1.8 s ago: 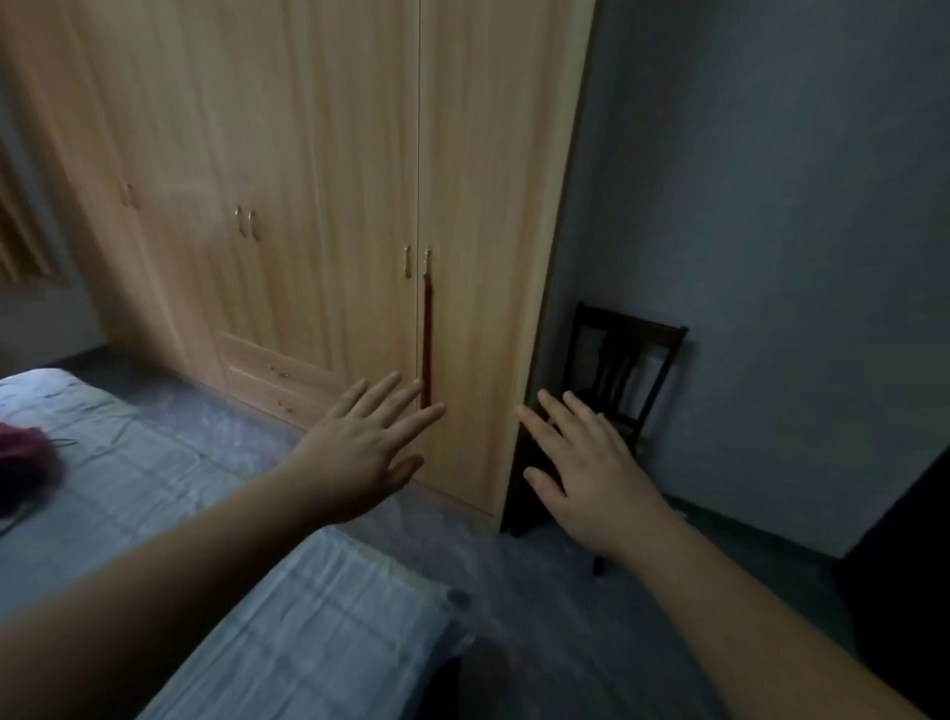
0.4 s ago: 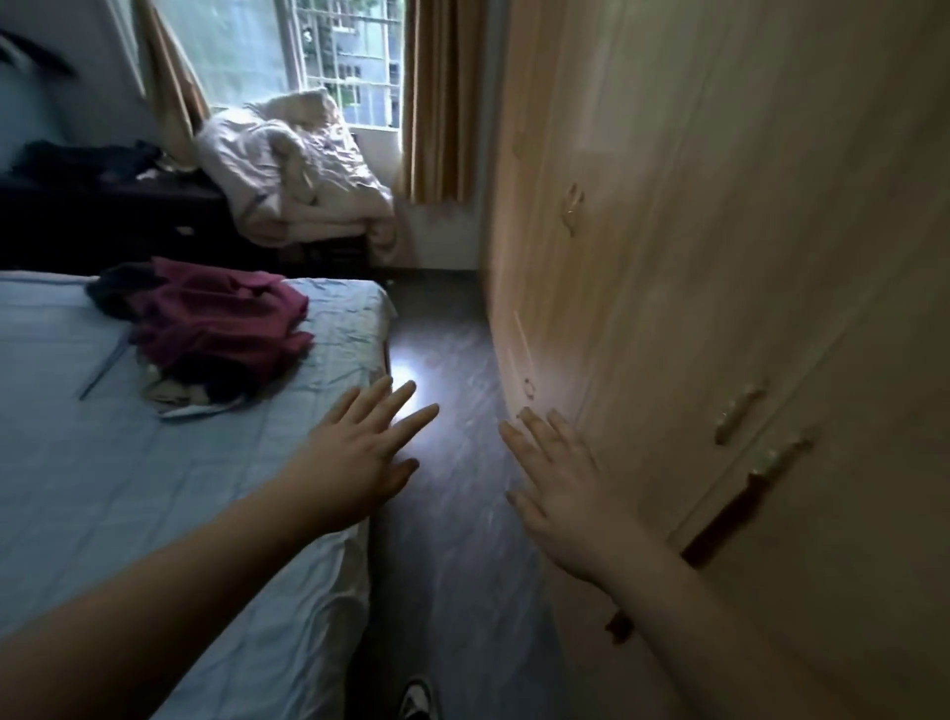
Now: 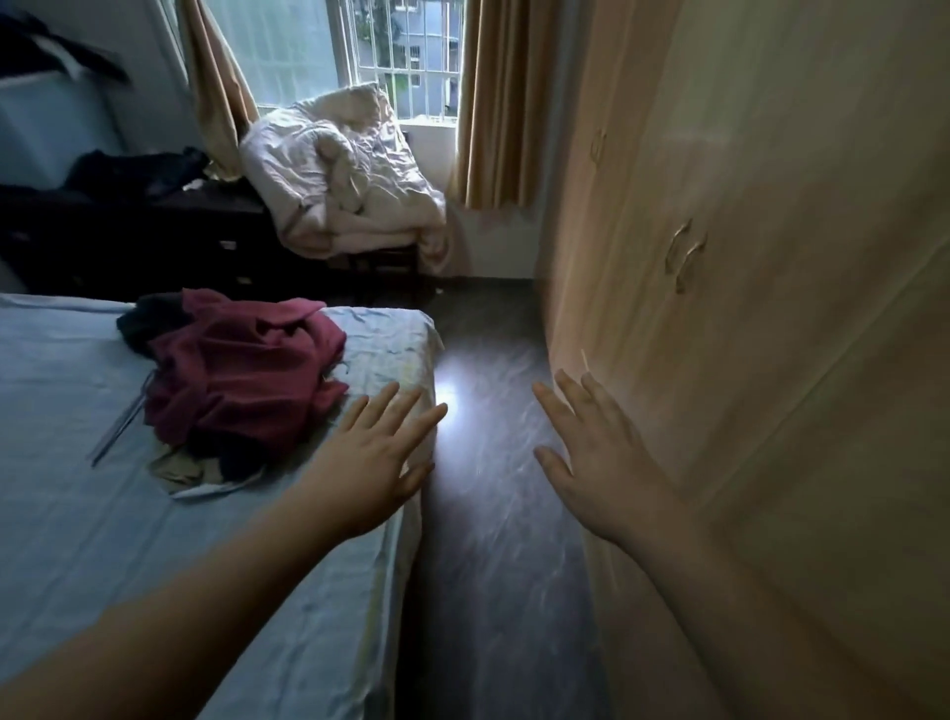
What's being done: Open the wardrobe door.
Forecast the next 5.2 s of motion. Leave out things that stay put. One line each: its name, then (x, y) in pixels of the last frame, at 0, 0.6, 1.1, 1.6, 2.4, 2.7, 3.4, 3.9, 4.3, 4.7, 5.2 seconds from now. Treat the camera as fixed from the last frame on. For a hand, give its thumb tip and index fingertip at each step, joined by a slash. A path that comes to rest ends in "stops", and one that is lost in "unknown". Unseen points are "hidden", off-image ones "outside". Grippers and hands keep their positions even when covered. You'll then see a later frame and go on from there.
wooden wardrobe door with brass handle: (617, 151) (617, 151) (617, 151) (617, 151) (617, 151) (627, 126) (569, 119) (564, 153) stops
wooden wardrobe door with brass handle: (586, 142) (586, 142) (586, 142) (586, 142) (586, 142) (586, 142) (586, 142) (586, 142) (586, 142) (590, 96) (533, 72)
left hand: (430, 462)/(439, 409) (505, 247)/(507, 226) (501, 189)/(504, 171) (531, 160)/(540, 151) (562, 154)/(580, 152) (551, 147)/(569, 146) (483, 157)/(502, 161) (517, 154)/(536, 147) (574, 145)/(588, 139) (568, 141)/(579, 136) (500, 132)/(508, 118)
right hand: (542, 444)/(541, 381) (551, 241)/(555, 211) (536, 192)/(537, 184) (558, 180)/(565, 167) (582, 160)/(598, 154) (574, 152)/(591, 148) (487, 170)/(506, 166) (496, 165)/(515, 158) (539, 161)/(559, 157) (526, 160)/(543, 155) (486, 139)/(503, 130)

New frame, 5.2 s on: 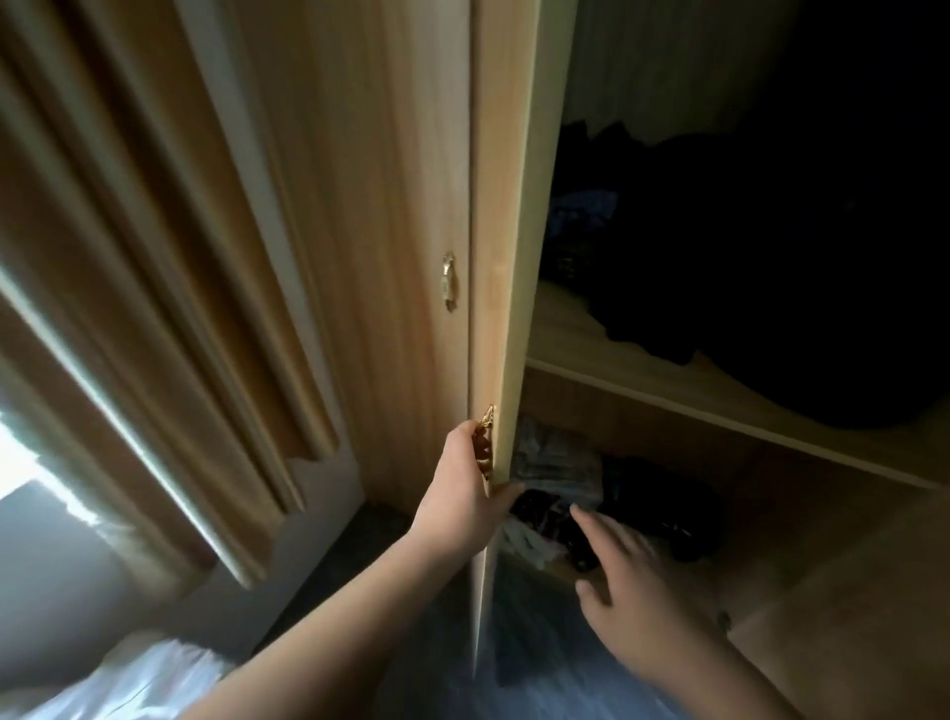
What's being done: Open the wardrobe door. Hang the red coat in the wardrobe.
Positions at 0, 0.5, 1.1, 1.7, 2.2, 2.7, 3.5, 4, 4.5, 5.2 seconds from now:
wooden wardrobe door with brass handle: (512, 267) (353, 290) (399, 465) hidden hidden hidden hidden hidden hidden hidden
left hand: (529, 486)/(491, 422) (341, 433)/(338, 384) outside unknown
right hand: (573, 565)/(571, 486) (456, 554)/(469, 477) outside unknown

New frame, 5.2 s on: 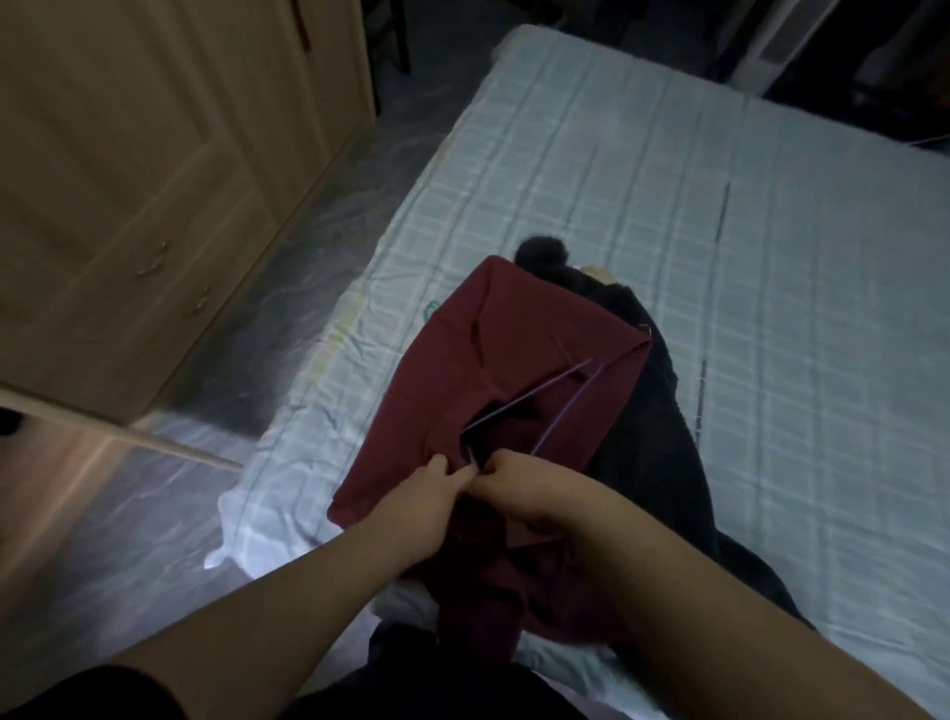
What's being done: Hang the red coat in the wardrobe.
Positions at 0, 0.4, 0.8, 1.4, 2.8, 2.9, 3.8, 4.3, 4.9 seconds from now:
red coat: (497, 430) (508, 461) (498, 461) (482, 458) (658, 143) (668, 101) (760, 9) (740, 66) (714, 77)
purple hanger: (512, 430) (478, 414) (443, 384) (419, 379) outside outside hidden hidden hidden
left hand: (447, 502)/(484, 460) (422, 454)/(441, 404) (381, 436)/(388, 381) (368, 433)/(391, 386) outside unknown
right hand: (467, 476)/(476, 495) (570, 341)/(544, 319) (560, 385)/(540, 351) (554, 354)/(548, 355) outside (865, 16)/outside unknown

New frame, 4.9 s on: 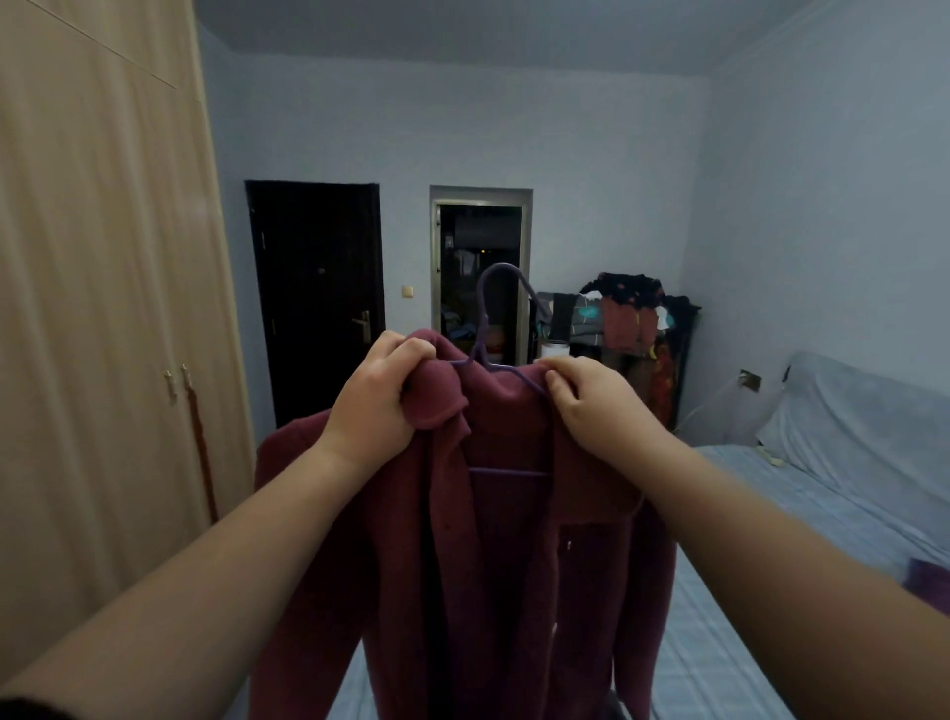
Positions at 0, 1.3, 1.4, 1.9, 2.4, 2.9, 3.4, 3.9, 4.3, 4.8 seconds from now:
red coat: (482, 542) (444, 510) (442, 499) (477, 502) (469, 524) (473, 511) (420, 554) (444, 607) outside hidden
purple hanger: (484, 365) (440, 319) (434, 305) (466, 310) (449, 340) (436, 315) (401, 337) (391, 304) (93, 447) hidden
left hand: (430, 384)/(438, 364) (387, 340)/(388, 289) (370, 336)/(377, 273) (335, 357)/(347, 316) (400, 346)/(418, 347) (403, 343)/(398, 339) (364, 373)/(364, 356) (343, 358)/(330, 315) outside unknown
right hand: (552, 373)/(538, 363) (522, 381)/(536, 370) (525, 352)/(541, 351) (559, 345)/(563, 335) (542, 371)/(545, 365) (532, 386)/(523, 342) (492, 400)/(489, 386) (485, 270)/(474, 277) (326, 506)/(342, 490) unknown

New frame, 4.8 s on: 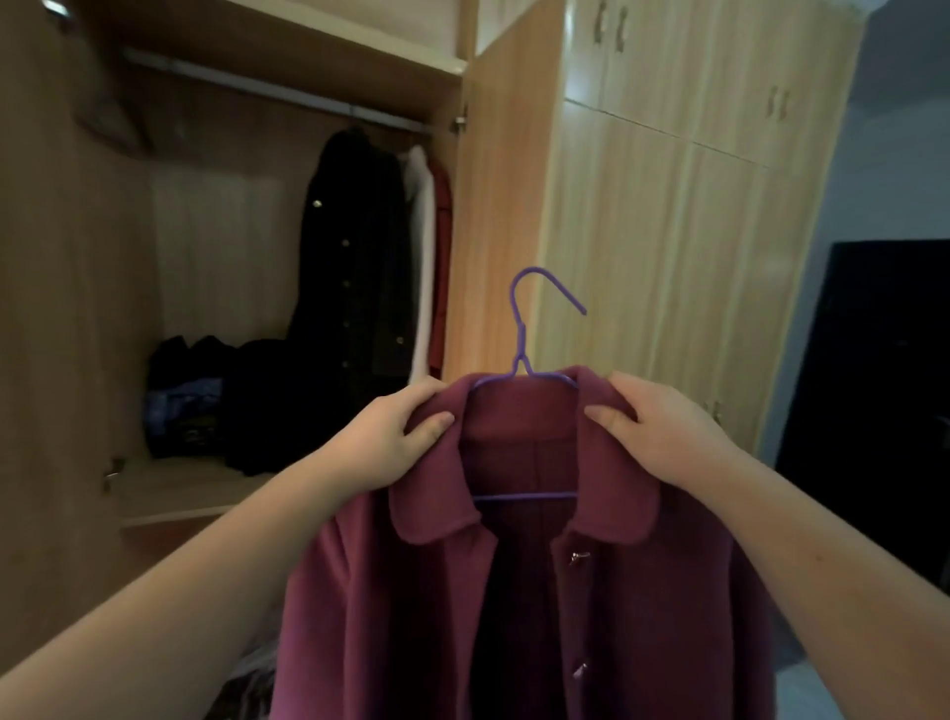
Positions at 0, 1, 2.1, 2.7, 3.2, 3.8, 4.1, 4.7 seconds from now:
red coat: (522, 579) (249, 424) (277, 379) (287, 364) (308, 333) (331, 250) (328, 221) (313, 193)
purple hanger: (522, 374) (265, 297) (258, 269) (250, 256) (292, 235) (333, 170) (333, 144) (328, 121)
left hand: (451, 417)/(461, 401) (271, 307)/(266, 309) (270, 293)/(272, 292) (262, 297)/(261, 277) (255, 287)/(266, 270) (279, 212)/(289, 184) (284, 180)/(293, 154) (276, 167)/(283, 143)
right hand: (583, 405)/(609, 414) (308, 324)/(314, 327) (270, 320)/(283, 313) (304, 284)/(317, 293) (348, 261)/(353, 265) (376, 196)/(378, 199) (374, 167)/(377, 175) (365, 146)/(365, 147)

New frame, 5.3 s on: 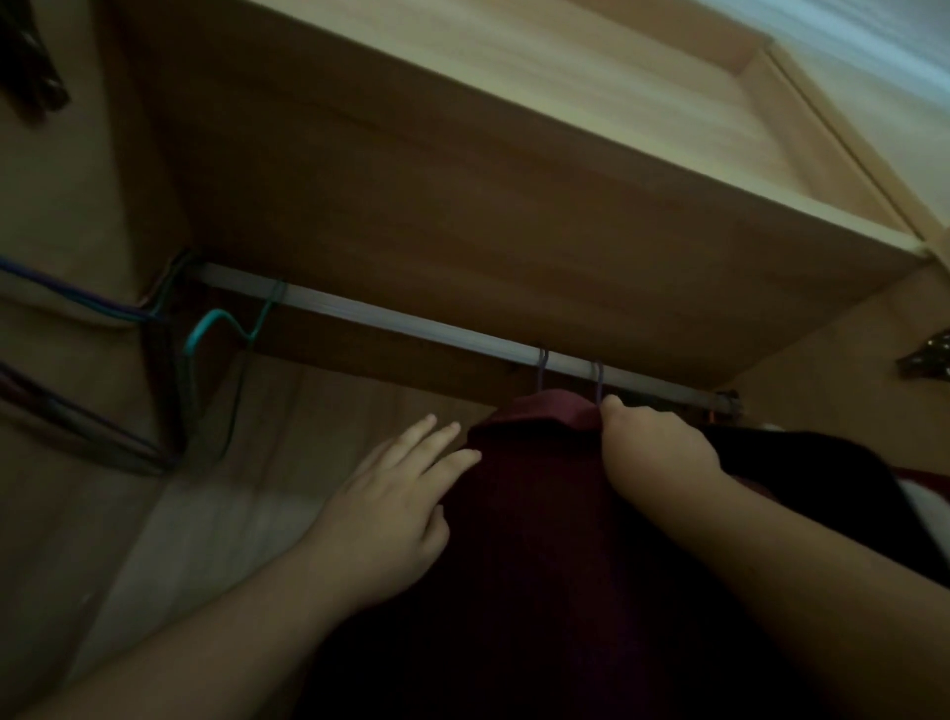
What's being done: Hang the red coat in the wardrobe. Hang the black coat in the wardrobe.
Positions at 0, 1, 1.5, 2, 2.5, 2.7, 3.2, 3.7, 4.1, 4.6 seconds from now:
purple hanger: (540, 379) (635, 360) (635, 360) hidden hidden hidden hidden hidden hidden hidden
left hand: (446, 501)/(483, 443) outside unknown
right hand: (619, 436)/(608, 413) (856, 663)/(792, 518) unknown

